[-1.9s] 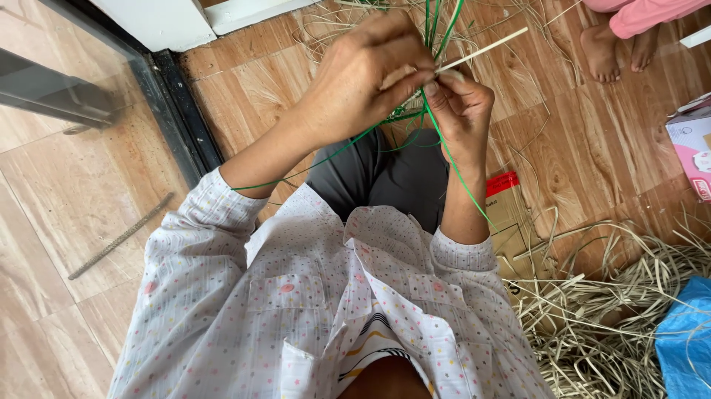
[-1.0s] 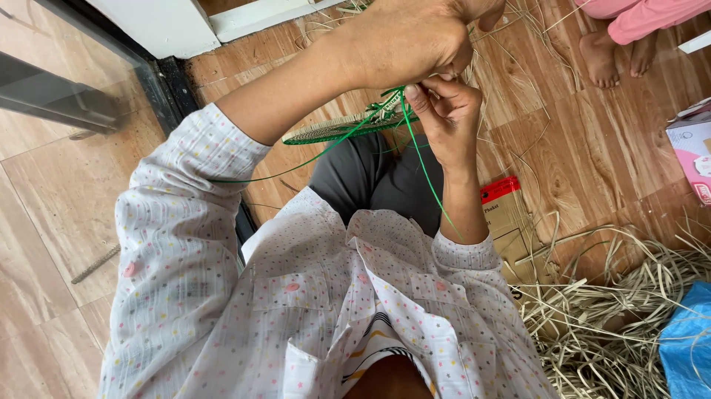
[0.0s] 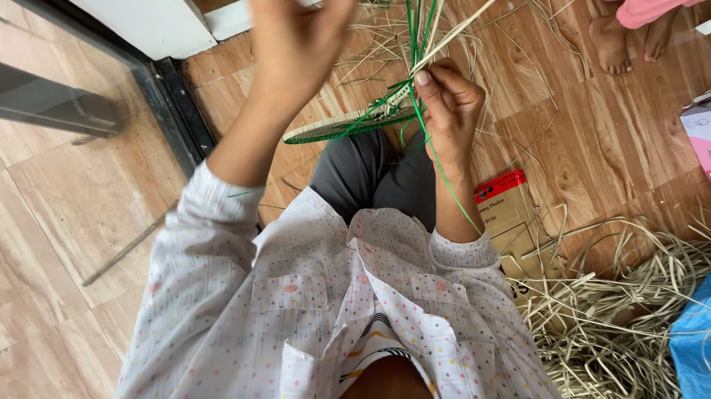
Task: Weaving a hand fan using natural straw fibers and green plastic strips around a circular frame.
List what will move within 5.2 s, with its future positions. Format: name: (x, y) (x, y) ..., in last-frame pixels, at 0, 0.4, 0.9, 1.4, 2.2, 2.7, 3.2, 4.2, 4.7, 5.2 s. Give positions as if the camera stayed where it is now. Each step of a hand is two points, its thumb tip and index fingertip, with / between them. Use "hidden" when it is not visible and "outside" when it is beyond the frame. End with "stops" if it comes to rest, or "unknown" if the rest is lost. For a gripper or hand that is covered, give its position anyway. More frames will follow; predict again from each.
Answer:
right hand: (417, 79)/(411, 77) (407, 82)/(404, 72) (399, 86)/(401, 71) (396, 86)/(399, 72) (405, 90)/(398, 91) (402, 88)/(402, 85) (404, 81)/(399, 83) (406, 85)/(404, 78) (399, 87)/(399, 86) (394, 88)/(394, 91)

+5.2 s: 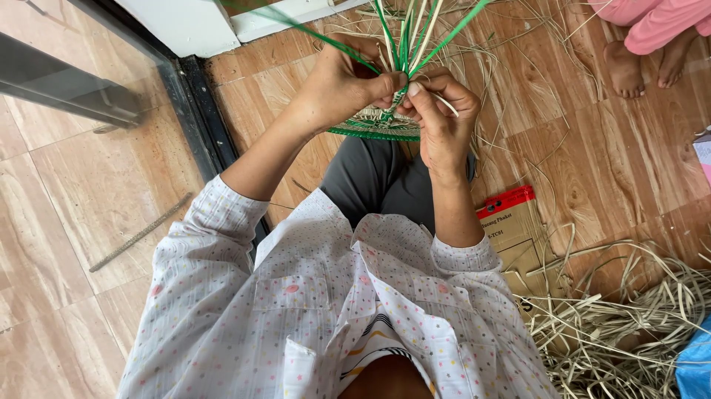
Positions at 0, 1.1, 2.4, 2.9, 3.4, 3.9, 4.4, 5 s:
woven straw and green plastic hand fan: (379, 120) (389, 123) (385, 119) (378, 120) (378, 120) (393, 118) (386, 119) (385, 123)
left hand: (398, 84)/(379, 87) (408, 82)/(393, 91) (406, 81)/(402, 90) (406, 86)/(404, 81) (408, 86)/(405, 68) (418, 95)/(417, 91) (413, 73)/(403, 88) (410, 88)/(409, 23)
right hand: (414, 91)/(413, 93) (417, 97)/(420, 87) (416, 97)/(417, 89) (410, 98)/(425, 85) (413, 100)/(435, 83) (423, 99)/(432, 85) (420, 93)/(419, 83) (424, 98)/(424, 91)

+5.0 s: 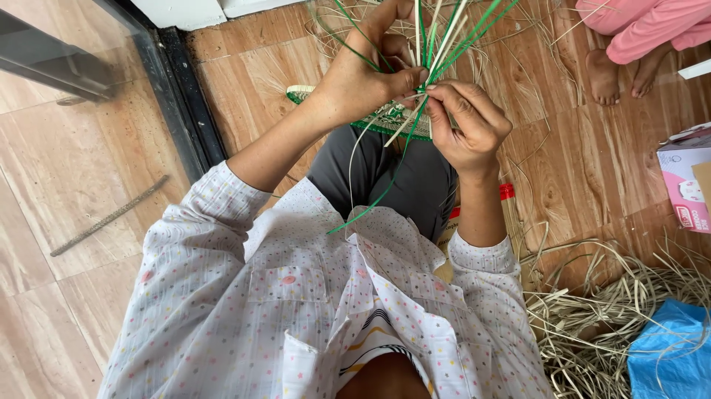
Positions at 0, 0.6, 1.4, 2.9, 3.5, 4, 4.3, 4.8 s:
woven straw and green plastic hand fan: (391, 116) (397, 118) (396, 119) (404, 113) (408, 117) (406, 116) (407, 115) (417, 122)
left hand: (419, 82)/(426, 14) (409, 91)/(407, 26) (423, 98)/(432, 87) (436, 86)/(447, 80) (435, 95)/(442, 86) (450, 85)/(443, 86) (443, 83)/(445, 80) (438, 94)/(452, 87)
right hand: (432, 93)/(434, 86) (438, 94)/(443, 88) (446, 92)/(447, 87) (454, 90)/(459, 84) (448, 94)/(453, 87) (457, 91)/(459, 83) stops

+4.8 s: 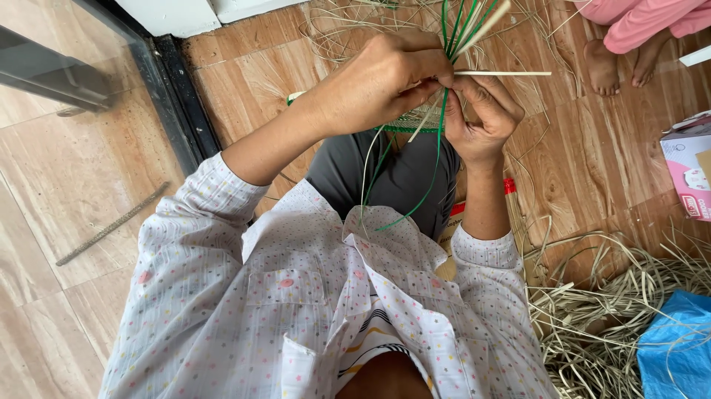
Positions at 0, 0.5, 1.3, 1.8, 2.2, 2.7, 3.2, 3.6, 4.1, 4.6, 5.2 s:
woven straw and green plastic hand fan: (409, 119) (407, 117) (416, 117) (409, 118) (390, 110) (397, 108) (401, 108) (416, 107) (413, 95) (423, 88) (407, 100)
left hand: (428, 90)/(441, 82) (429, 84)/(444, 58) (441, 83)/(453, 40) (435, 72)/(473, 13) (412, 50)/(423, 36) (427, 75)/(451, 56) (427, 78)/(455, 48) (436, 78)/(443, 64) (442, 85)/(447, 69) (444, 76)/(451, 67) (431, 64)/(448, 49)
right hand: (446, 88)/(448, 77) (446, 89)/(449, 80) (449, 83)/(457, 73) (443, 83)/(449, 79) (443, 85)/(451, 84) (449, 72)/(455, 68) (453, 68)/(457, 65) (456, 67)/(463, 63) (455, 72)/(463, 67) (463, 67)/(471, 62) (442, 72)/(451, 67)

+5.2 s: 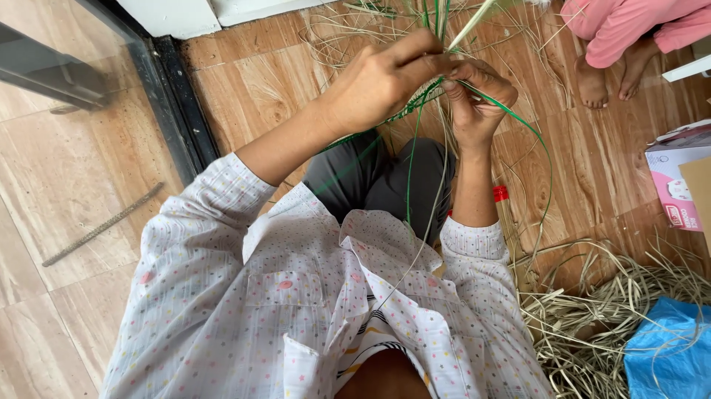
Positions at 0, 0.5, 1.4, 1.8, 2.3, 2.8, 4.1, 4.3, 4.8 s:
woven straw and green plastic hand fan: (407, 107) (381, 117) (383, 117) (385, 120) (375, 127) (405, 120) (416, 101) (414, 107) (389, 130)
left hand: (431, 73)/(449, 60) (428, 70)/(437, 64) (362, 28)/(359, 1) (415, 97)/(423, 87) (419, 98)/(418, 91) (437, 89)/(433, 93) (448, 99)/(450, 94) (448, 99)/(451, 94) (453, 100)/(443, 54)
right hand: (441, 81)/(449, 76) (434, 87)/(442, 80) (425, 102)/(431, 101) (420, 105)/(427, 103) (414, 112)/(421, 110) (431, 119)/(436, 103) (468, 95)/(470, 88) stops

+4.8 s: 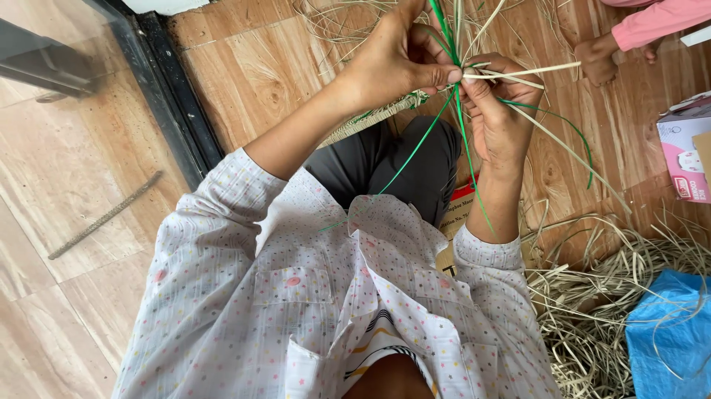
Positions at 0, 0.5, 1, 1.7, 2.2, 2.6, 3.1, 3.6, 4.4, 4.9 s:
woven straw and green plastic hand fan: (386, 113) (384, 112) (413, 95) (438, 97) (409, 100) (411, 99) (386, 106) (387, 115) stops
left hand: (455, 79)/(445, 26) (449, 74)/(460, 14) (450, 76)/(452, 68) (453, 90)/(463, 72) (455, 73)/(452, 66) (450, 68)/(441, 49) (444, 66)/(445, 63) (455, 63)/(456, 62) (434, 100)/(425, 102) (447, 89)/(445, 85)
right hand: (469, 77)/(472, 68) (474, 74)/(475, 68) (472, 71)/(475, 63) (469, 70)/(474, 65) (462, 71)/(467, 65) (465, 69)/(467, 66) (457, 71)/(464, 60) (470, 62)/(485, 28) (456, 97)/(468, 39) (450, 66)/(492, 13)

